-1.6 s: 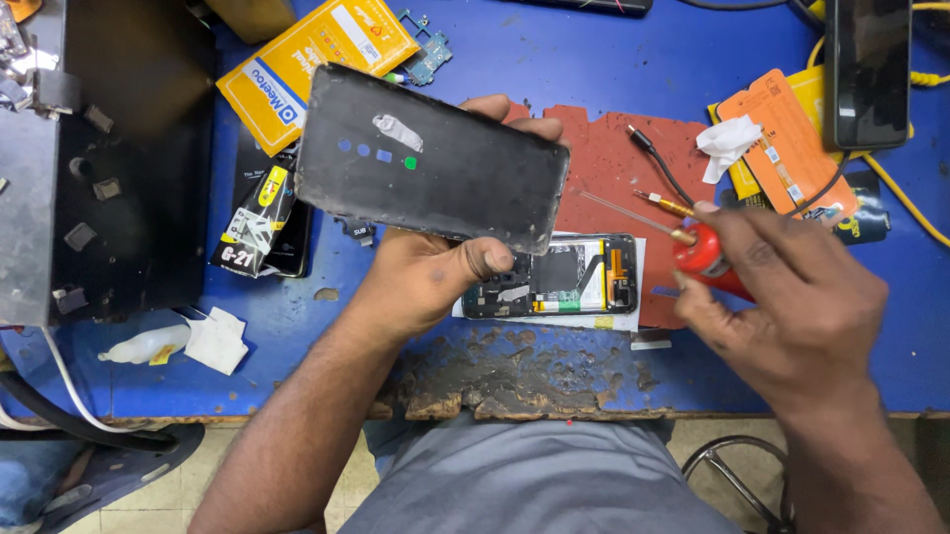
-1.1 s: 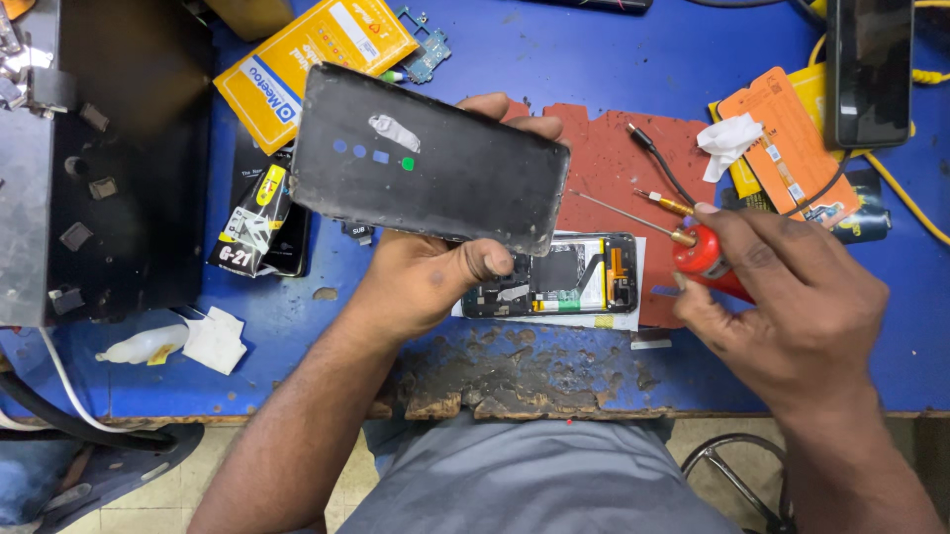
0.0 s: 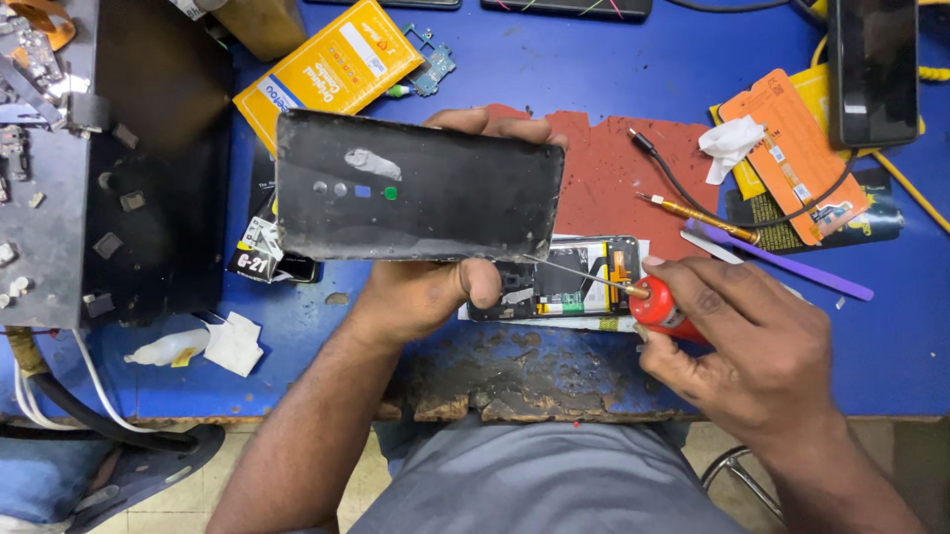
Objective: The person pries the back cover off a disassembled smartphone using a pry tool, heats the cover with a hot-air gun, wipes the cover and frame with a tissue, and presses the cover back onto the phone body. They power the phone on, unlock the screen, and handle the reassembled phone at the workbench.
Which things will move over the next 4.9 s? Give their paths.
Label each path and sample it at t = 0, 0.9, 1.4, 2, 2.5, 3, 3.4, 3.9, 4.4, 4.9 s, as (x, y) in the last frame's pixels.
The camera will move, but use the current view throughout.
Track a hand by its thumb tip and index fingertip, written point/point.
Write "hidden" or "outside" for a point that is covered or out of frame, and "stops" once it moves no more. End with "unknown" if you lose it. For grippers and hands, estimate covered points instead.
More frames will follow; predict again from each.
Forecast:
black phone back cover: (419, 187) (423, 219) (412, 218) (412, 209) (407, 234) (402, 234) (405, 242) stops
red rotary tool with thin metal rod: (667, 310) (653, 321) (671, 313) (677, 303) (653, 306) stops
left hand: (491, 298)/(483, 114) (505, 316)/(480, 153) (500, 310)/(470, 139) (503, 307)/(468, 136) (524, 301)/(446, 171) (524, 297)/(446, 179) (533, 301)/(442, 172) (530, 297)/(443, 168) (531, 296)/(443, 171) (530, 303)/(438, 179)
right hand: (653, 319)/(663, 262) (632, 334)/(642, 275) (647, 326)/(667, 261) (653, 321)/(674, 258) (630, 318)/(653, 260) (626, 323)/(643, 266) (627, 322)/(650, 261) (622, 323)/(641, 267) (623, 321)/(647, 260) (629, 318)/(654, 260)

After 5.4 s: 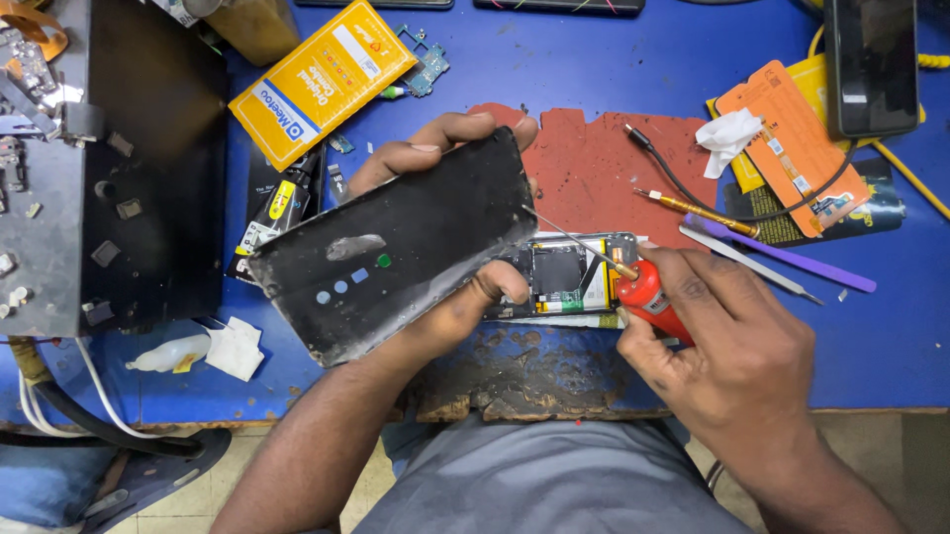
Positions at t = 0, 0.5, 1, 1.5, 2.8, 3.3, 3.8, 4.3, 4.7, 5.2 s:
black phone back cover: (398, 245) (406, 238) (399, 222) (406, 225) (408, 224) (401, 228) (433, 249) (458, 235) stops
red rotary tool with thin metal rod: (655, 303) (665, 284) (682, 286) (685, 290) (690, 294) (680, 307) (654, 325) (655, 318) (604, 327) (604, 324)
left hand: (527, 302)/(445, 171) (520, 316)/(458, 173) (505, 306)/(468, 130) (509, 310)/(476, 145) (513, 315)/(480, 144) (511, 317)/(473, 148) (512, 330)/(488, 167) (548, 318)/(507, 183) (562, 283)/(501, 170) (564, 286)/(507, 174)
right hand: (633, 315)/(649, 255) (645, 295)/(668, 231) (654, 292)/(676, 227) (658, 298)/(679, 235) (662, 309)/(683, 243) (660, 319)/(677, 260) (638, 332)/(644, 279) (638, 329)/(643, 266) (593, 346)/(597, 285) (589, 345)/(595, 281)

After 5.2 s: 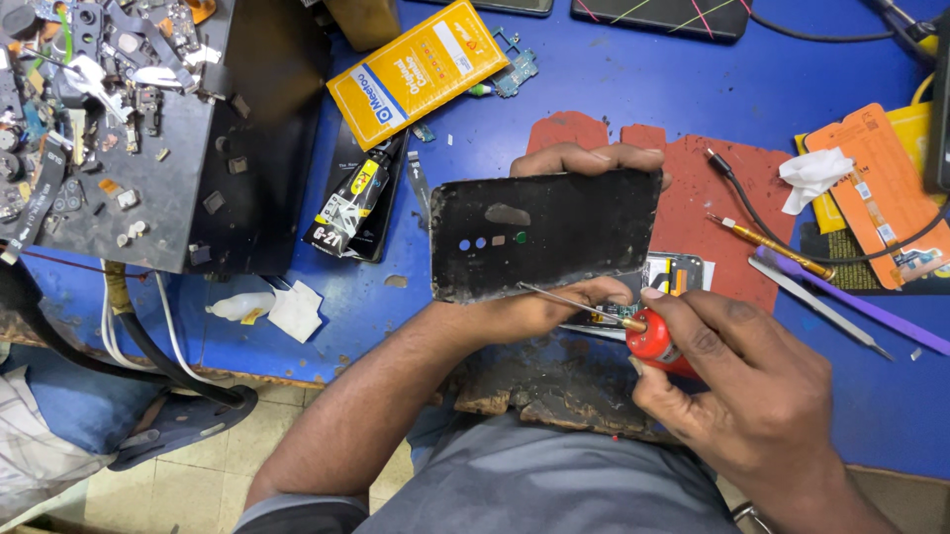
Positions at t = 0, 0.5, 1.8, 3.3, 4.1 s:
black phone back cover: (542, 234) (539, 235) (548, 236) (549, 150) (653, 310)
red rotary tool with thin metal rod: (662, 346) (658, 346) (644, 347) (841, 268) outside
left hand: (634, 301)/(597, 183) (631, 299)/(594, 181) (634, 304)/(604, 188) (589, 239)/(596, 141) (649, 284)/(650, 253)
right hand: (642, 365)/(660, 302) (637, 364)/(656, 301) (627, 364)/(643, 304) (794, 279)/(848, 224) (659, 343)/(659, 311)

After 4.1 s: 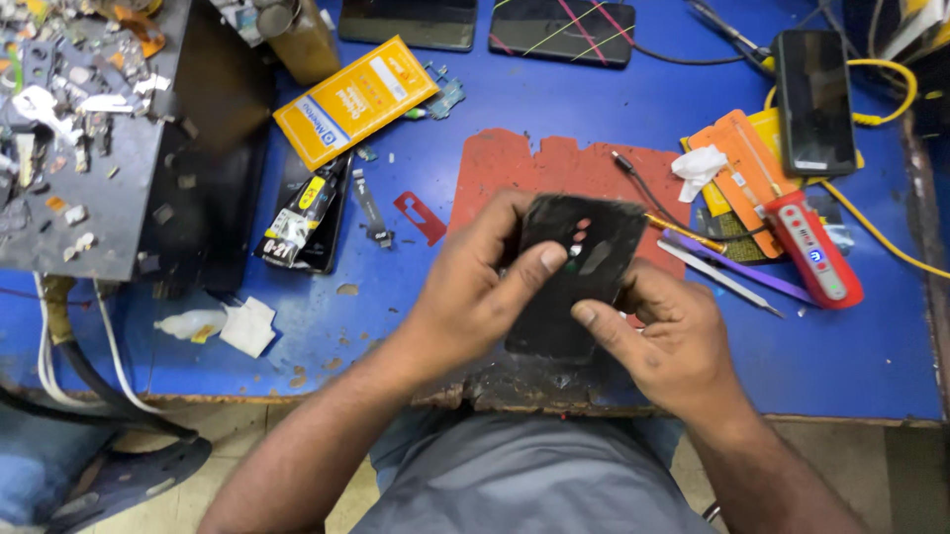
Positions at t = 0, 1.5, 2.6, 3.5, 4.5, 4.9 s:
black phone back cover: (572, 277) (564, 329) (762, 192) (538, 267) (529, 261) (528, 260)
left hand: (559, 248)/(560, 225) (547, 341)/(532, 337) (321, 235)/(333, 248) (438, 299)/(425, 269) (491, 301)/(481, 223) (491, 301)/(479, 219)
right hand: (583, 311)/(582, 284) (608, 273)/(614, 287) (772, 245)/(737, 215) (568, 315)/(538, 278) stops

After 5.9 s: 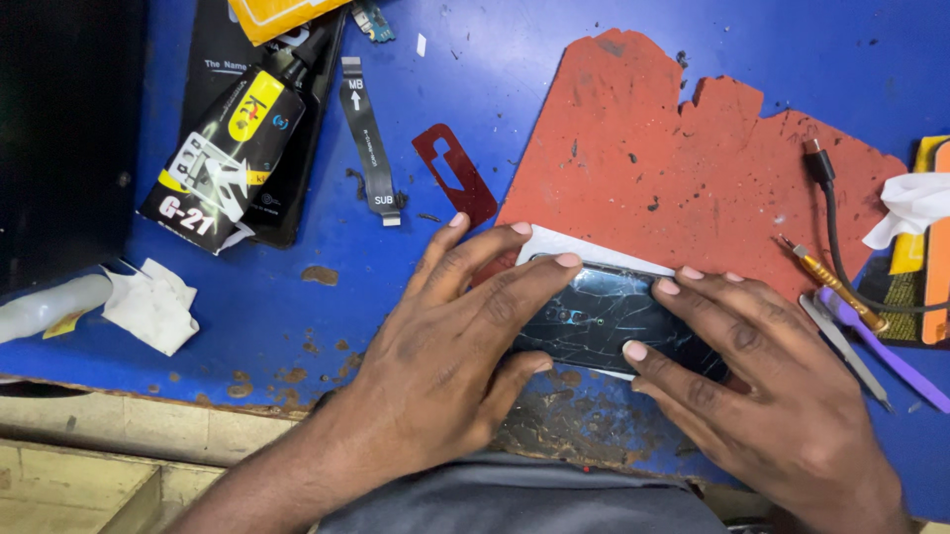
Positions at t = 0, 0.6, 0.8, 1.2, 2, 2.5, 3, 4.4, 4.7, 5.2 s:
black phone back cover: (612, 320) (610, 341) (618, 339) hidden hidden hidden hidden hidden hidden hidden
smartphone body with blue screen sticker: hidden (604, 382) (611, 378) (785, 319) (714, 216) (714, 220) (759, 257) (681, 185) (686, 201) (700, 213)
left hand: (541, 365)/(568, 262) (550, 398)/(580, 309) (552, 353)/(586, 306) (724, 287)/(727, 178) (701, 188)/(715, 116) (705, 192)/(724, 114) (635, 146)/(786, 146) (534, 68)/(792, 91) (551, 77)/(802, 107) (571, 120)/(775, 108)
right hand: (636, 389)/(630, 345) (648, 391)/(656, 361) (661, 385)/(666, 350) (773, 319)/(819, 252) (718, 283)/(823, 179) (716, 286)/(842, 175) (726, 308)/(902, 157) (679, 342)/(674, 323) (686, 348)/(696, 327) (584, 357)/(615, 295)

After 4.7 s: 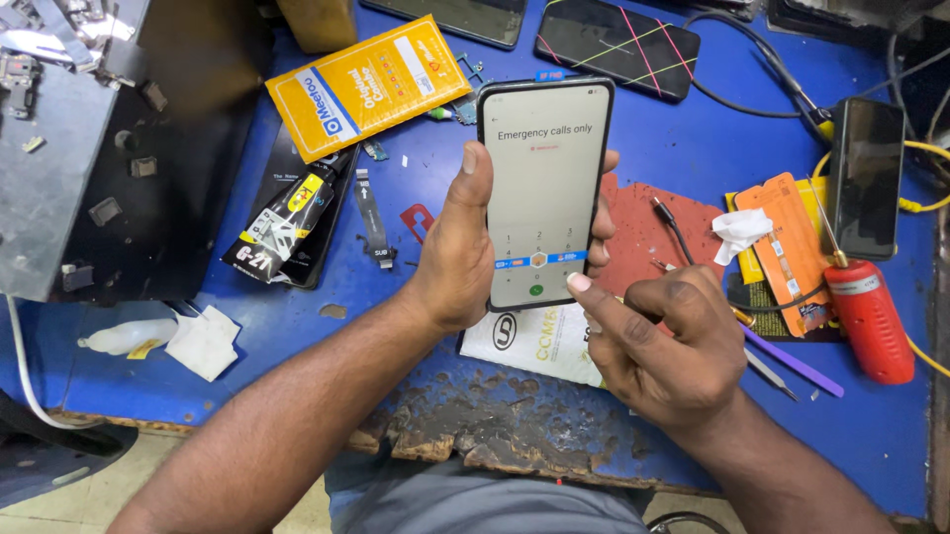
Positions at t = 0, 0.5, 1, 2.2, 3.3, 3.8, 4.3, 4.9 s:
smartphone body with blue screen sticker: (542, 194) (555, 204) (540, 194) (519, 175) (548, 202) (555, 208) (606, 269) (655, 237)
left hand: (462, 140)/(605, 157) (476, 160)/(598, 162) (459, 147)/(595, 165) (425, 128)/(580, 140) (471, 150)/(605, 166) (484, 156)/(597, 163) (608, 285)/(628, 305) (624, 325)/(612, 183)
right hand: (595, 323)/(582, 287) (523, 332)/(528, 271) (566, 297)/(576, 241) (573, 306)/(561, 270) (559, 312)/(579, 239) (585, 294)/(607, 235) (681, 284)/(710, 193) (703, 228)/(722, 202)

